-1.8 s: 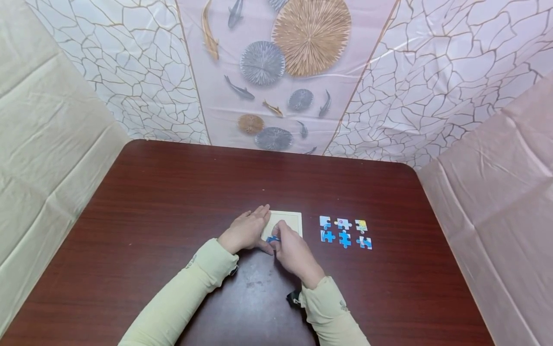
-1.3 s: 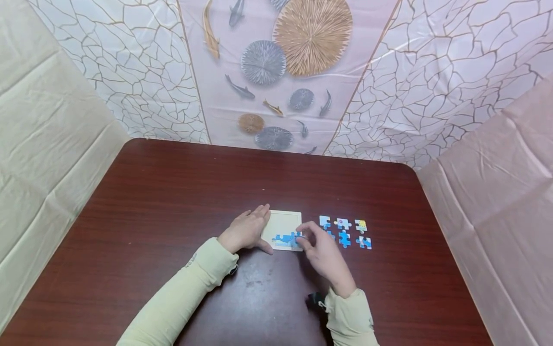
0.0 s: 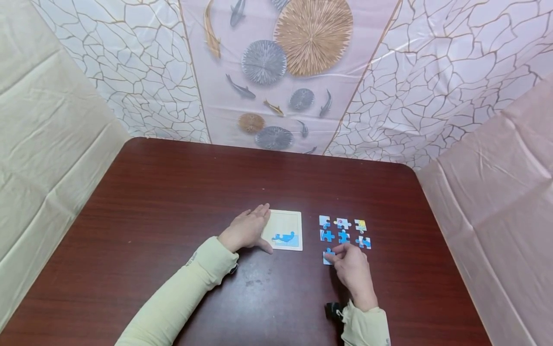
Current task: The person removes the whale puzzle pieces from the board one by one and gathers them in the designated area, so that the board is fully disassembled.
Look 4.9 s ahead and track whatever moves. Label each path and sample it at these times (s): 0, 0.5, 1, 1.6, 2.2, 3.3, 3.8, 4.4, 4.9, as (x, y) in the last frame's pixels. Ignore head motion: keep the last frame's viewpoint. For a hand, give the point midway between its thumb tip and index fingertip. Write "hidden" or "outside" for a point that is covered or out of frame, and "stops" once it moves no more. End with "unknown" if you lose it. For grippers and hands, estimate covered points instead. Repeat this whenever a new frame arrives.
right hand: (333, 254) (333, 254) (333, 253) (333, 251) (333, 252) (289, 235) (285, 240) stops

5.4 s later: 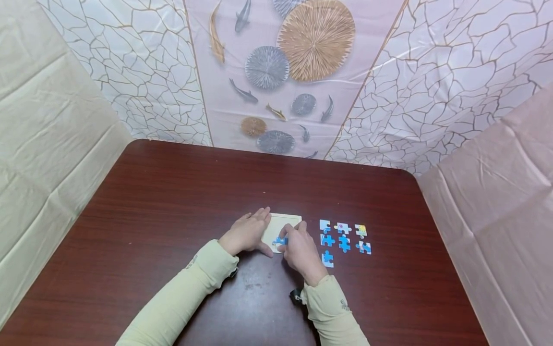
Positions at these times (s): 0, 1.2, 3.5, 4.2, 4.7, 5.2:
blue whale edge puzzle piece: (281, 241) (284, 241) (348, 260) stops
right hand: (287, 243) (288, 242) (357, 259) stops

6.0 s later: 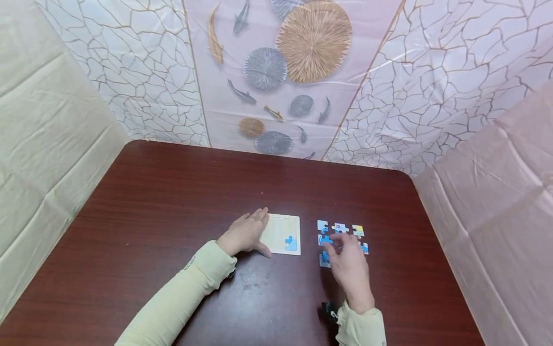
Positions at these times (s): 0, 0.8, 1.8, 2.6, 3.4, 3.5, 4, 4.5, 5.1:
blue whale corner puzzle piece: (291, 243) (290, 243) (291, 243) (291, 244) (295, 248) (299, 247) (326, 242) (361, 248) (369, 257)
right hand: (333, 241) (298, 242) (299, 245) (300, 244) (301, 250) (305, 248) (329, 242) (366, 246) (378, 256)

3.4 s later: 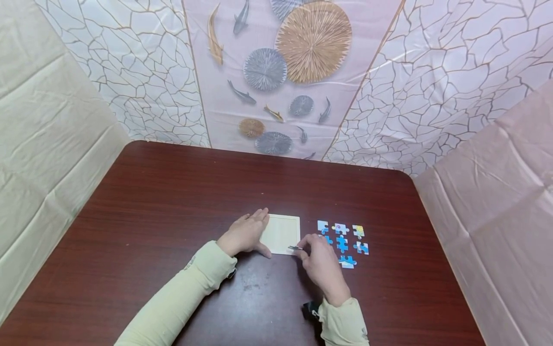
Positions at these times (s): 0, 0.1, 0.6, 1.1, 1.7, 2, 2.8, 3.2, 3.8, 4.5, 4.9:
blue whale corner puzzle piece: (296, 248) (299, 247) (326, 242) (361, 249) (370, 257) (369, 261) stops
right hand: (301, 250) (305, 249) (329, 242) (366, 247) (379, 256) (378, 259) (374, 262) stops

